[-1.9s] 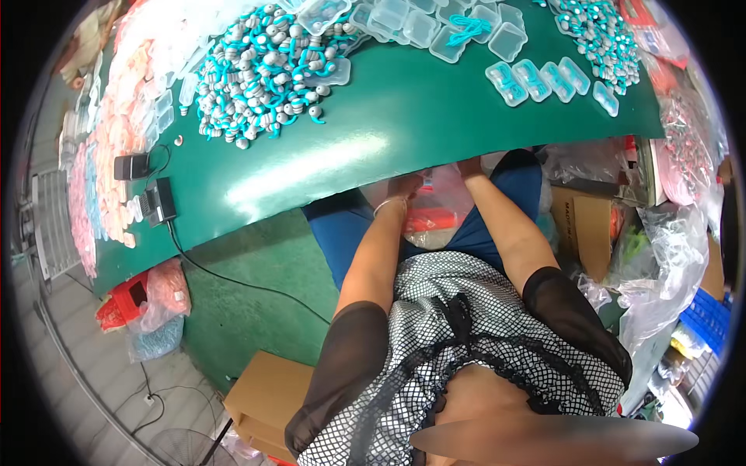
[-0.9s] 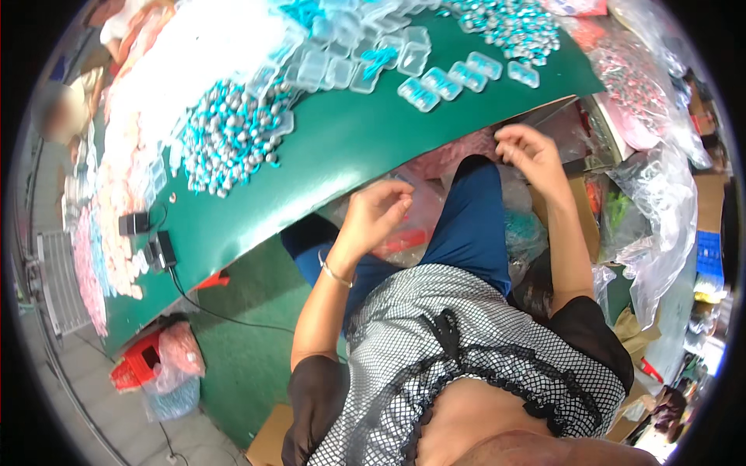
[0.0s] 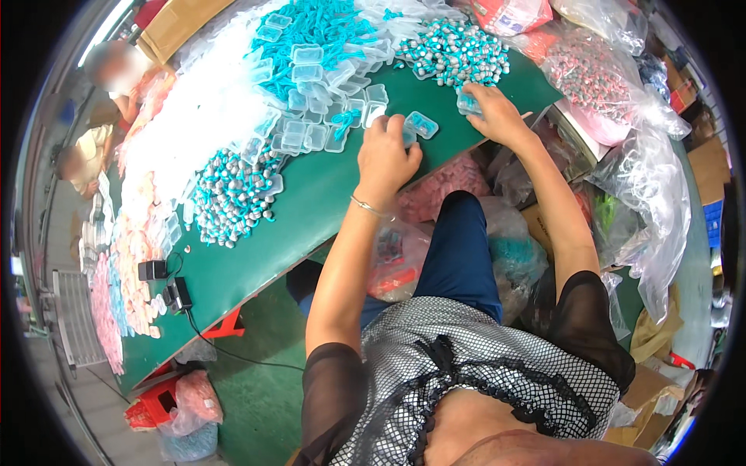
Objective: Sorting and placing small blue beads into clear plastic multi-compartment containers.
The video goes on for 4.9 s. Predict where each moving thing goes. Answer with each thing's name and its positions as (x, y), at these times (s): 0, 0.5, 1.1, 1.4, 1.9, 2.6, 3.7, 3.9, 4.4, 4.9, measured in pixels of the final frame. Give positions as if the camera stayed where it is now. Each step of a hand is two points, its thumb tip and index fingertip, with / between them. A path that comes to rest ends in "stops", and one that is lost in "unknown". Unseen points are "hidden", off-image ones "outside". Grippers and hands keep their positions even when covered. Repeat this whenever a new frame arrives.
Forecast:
closed clear case with teal contents: (407, 135) (415, 146) (367, 231) hidden hidden hidden hidden hidden hidden hidden
closed clear case with teal contents: (421, 125) (410, 125) (386, 220) hidden hidden hidden hidden hidden hidden hidden
closed clear case with teal contents: (469, 107) (424, 122) (396, 204) hidden hidden hidden hidden hidden hidden hidden
closed clear case with teal contents: (467, 100) (425, 115) (412, 198) hidden hidden hidden hidden hidden hidden hidden
open clear hinged case: hidden hidden hidden hidden hidden hidden hidden (298, 179) (317, 213) (296, 223)
left hand: (415, 145)/(401, 118) (412, 152)/(404, 135) (380, 238)/(372, 214) (377, 261)/(378, 259) (392, 240)/(392, 238) (254, 140)/(249, 135) (279, 271)/(263, 259) (283, 274)/(270, 264) (281, 274)/(272, 269) (276, 282)/(270, 277)
right hand: (474, 115)/(466, 90) (422, 132)/(418, 100) (406, 215)/(399, 189) (389, 259)/(389, 253) (393, 228)/(392, 223) (382, 258)/(372, 251) (306, 144)/(296, 141) (324, 190)/(313, 187) (339, 192)/(321, 195) (319, 237)/(318, 230)

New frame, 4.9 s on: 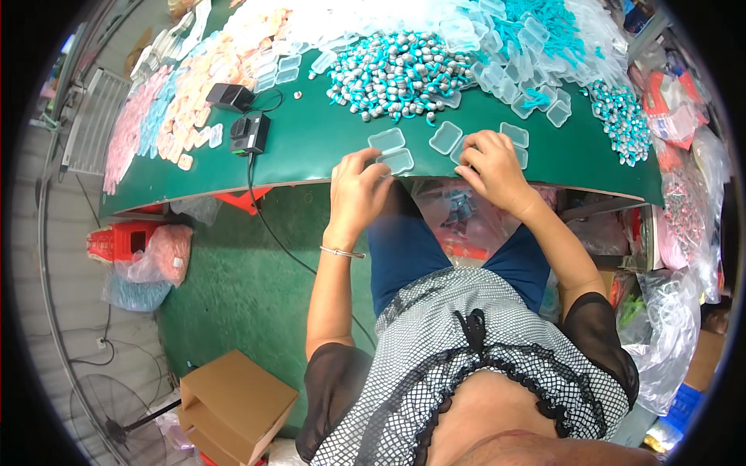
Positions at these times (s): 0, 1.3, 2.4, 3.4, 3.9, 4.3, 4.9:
open clear hinged case: (452, 143) (413, 153) stops
open clear hinged case: (514, 144) (514, 146) (478, 147) (457, 148) (453, 148) (448, 144) (441, 142)
open clear hinged case: hidden hidden (500, 86) (496, 145) (488, 149) (480, 153) (475, 151)
left hand: (387, 181)/(385, 173) (399, 180)/(402, 164) (483, 178)/(474, 160) (448, 175)/(445, 162) (447, 175)/(449, 160) (465, 184)/(464, 154) (467, 178)/(466, 166)
right hand: (461, 170)/(467, 163) (524, 141)/(510, 129) (496, 99)/(505, 74) (507, 143)/(511, 127) (494, 164)/(501, 148) (496, 110)/(501, 98) (511, 171)/(510, 166)

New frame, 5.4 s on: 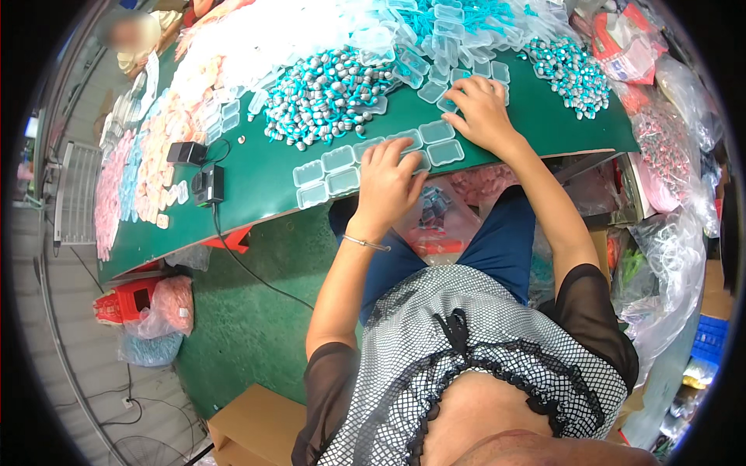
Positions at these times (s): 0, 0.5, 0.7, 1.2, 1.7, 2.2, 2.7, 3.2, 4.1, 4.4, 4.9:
open clear hinged case: (455, 96) (464, 83) (485, 97) (472, 134) (475, 136) stops
open clear hinged case: (499, 83) (499, 83) (499, 83) (499, 83) (499, 83) (501, 108) (502, 128) (500, 133) stops
open clear hinged case: hidden hidden hidden hidden hidden (451, 77) (451, 77) (451, 77) (461, 77) (502, 91) (524, 120)
open clear hinged case: hidden hidden hidden hidden hidden (492, 70) (492, 70) (492, 70) (511, 92) (535, 109) (547, 121)
left hand: (422, 175)/(419, 157) (447, 159)/(444, 141) (451, 162)/(451, 146) (441, 171)/(441, 157) (470, 160)/(467, 135) unknown
right hand: (452, 108)/(451, 97) (476, 90)/(472, 94) (492, 93)/(485, 98) (481, 140)/(481, 135) (497, 130)/(495, 118) (513, 131)/(516, 118) (511, 151)/(515, 146) (517, 104)/(514, 93) (510, 111)/(514, 107) (538, 126)/(540, 124) (551, 142)/(552, 138)

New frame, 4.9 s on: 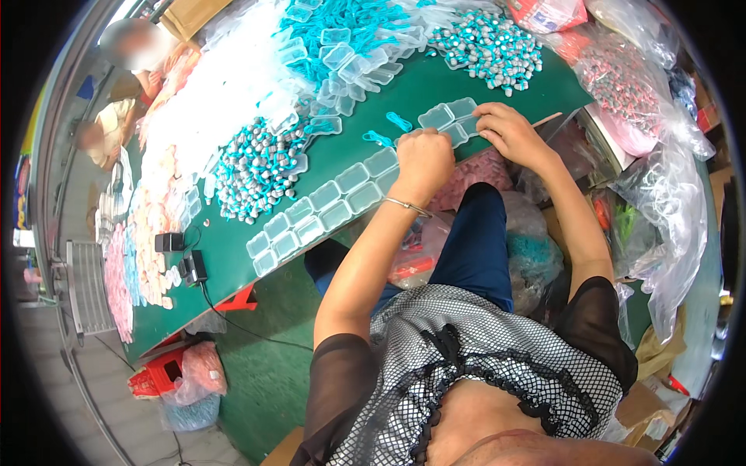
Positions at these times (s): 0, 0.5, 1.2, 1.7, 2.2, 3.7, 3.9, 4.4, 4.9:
open clear hinged case: (469, 115) (469, 118) (490, 108) stops
open clear hinged case: (325, 120) (325, 120) (342, 122) (360, 122) stops
teal plastic clip: hidden hidden hidden (458, 122) (516, 114) (498, 114) stops
teal plastic clip: (399, 121) (399, 121) (399, 121) (399, 121) (399, 121) (399, 121) (399, 121) (388, 120) (427, 121)
teal plastic clip: (378, 139) (378, 139) (378, 139) (378, 139) (378, 139) (382, 139) (389, 132) (374, 122) (453, 138)
left hand: (445, 149)/(438, 150) (401, 134)/(401, 120) (342, 144)/(344, 131) (450, 130)/(448, 117) (509, 121)/(504, 113) (370, 137)/(385, 124) (375, 132)/(386, 127) (371, 129)/(370, 120) (446, 142)/(443, 133)
right hand: (485, 134)/(484, 129) (484, 117)/(478, 104) (383, 135)/(376, 125) (468, 124)/(458, 113) (522, 120)/(518, 110) (511, 114)/(508, 106) (512, 108)/(510, 99) (403, 123)/(401, 122) (481, 125)/(477, 116)

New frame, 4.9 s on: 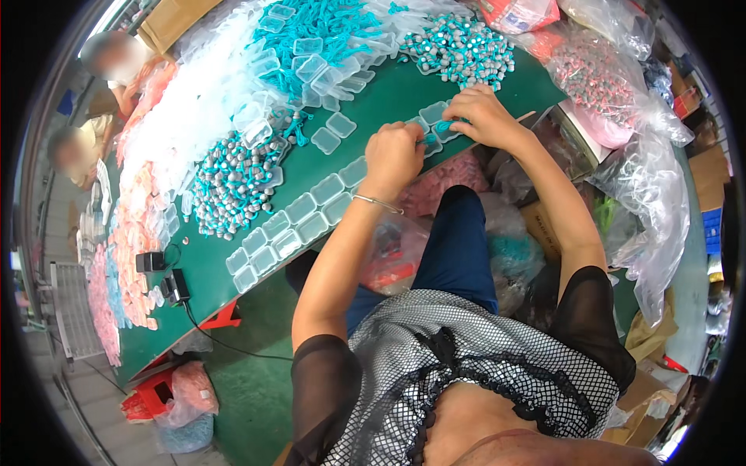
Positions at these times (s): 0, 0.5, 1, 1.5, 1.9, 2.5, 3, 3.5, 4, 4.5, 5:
teal plastic clip: (401, 127) (444, 128) hidden hidden hidden hidden (455, 126) stops
teal plastic clip: hidden hidden hidden (405, 134) (396, 169) (404, 168) stops
teal plastic clip: hidden hidden hidden (369, 138) (374, 182) (369, 186) stops
teal plastic clip: hidden hidden hidden hidden hidden hidden (345, 51) (354, 56) (345, 198) (343, 202) (342, 205)
left hand: (422, 148)/(418, 139) (424, 140)/(415, 141) (341, 56)/(341, 55) (362, 152)/(360, 138) (368, 192)/(366, 183) (307, 101)/(309, 92) (293, 67)/(294, 68) (288, 67)/(289, 66) (314, 222)/(309, 214) stops
right hand: (457, 129)/(452, 120) (446, 117)/(442, 111) (370, 51)/(366, 49) (419, 135)/(414, 127) (412, 167)/(406, 161) (397, 131)/(395, 122) (346, 59)/(353, 55) (363, 60)/(366, 59) (360, 192)/(359, 187) (355, 198)/(349, 192) (354, 198)/(346, 195)

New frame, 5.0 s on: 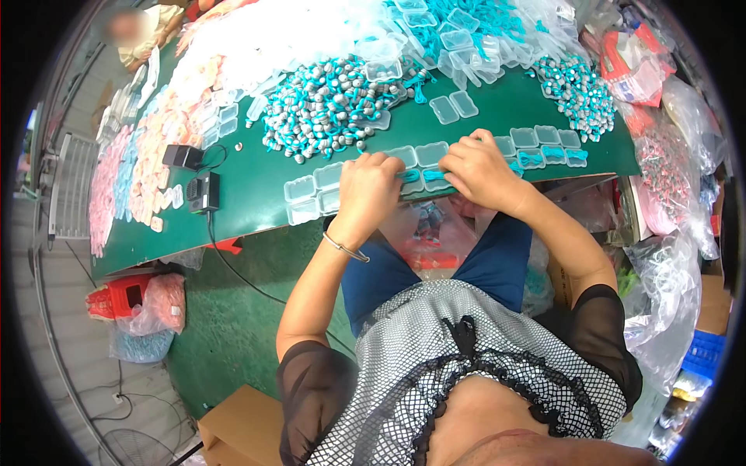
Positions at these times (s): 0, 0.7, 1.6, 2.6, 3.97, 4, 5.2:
teal plastic clip: hidden (424, 83) (375, 177) (374, 186) hidden hidden hidden
teal plastic clip: hidden (423, 101) (347, 179) (338, 192) hidden hidden hidden
teal plastic clip: hidden hidden hidden hidden (287, 193) (287, 193) (307, 199)
left hand: (397, 182)/(400, 170) (413, 108)/(410, 104) (334, 190)/(331, 186) (321, 205)/(314, 192) (302, 206)/(299, 201) (306, 206)/(304, 201) (314, 218)/(299, 193)
right hand: (451, 175)/(446, 169) (432, 85)/(428, 77) (390, 181)/(387, 174) (437, 86)/(431, 77) (296, 197)/(294, 187) (297, 200)/(294, 191) (315, 201)/(303, 192)

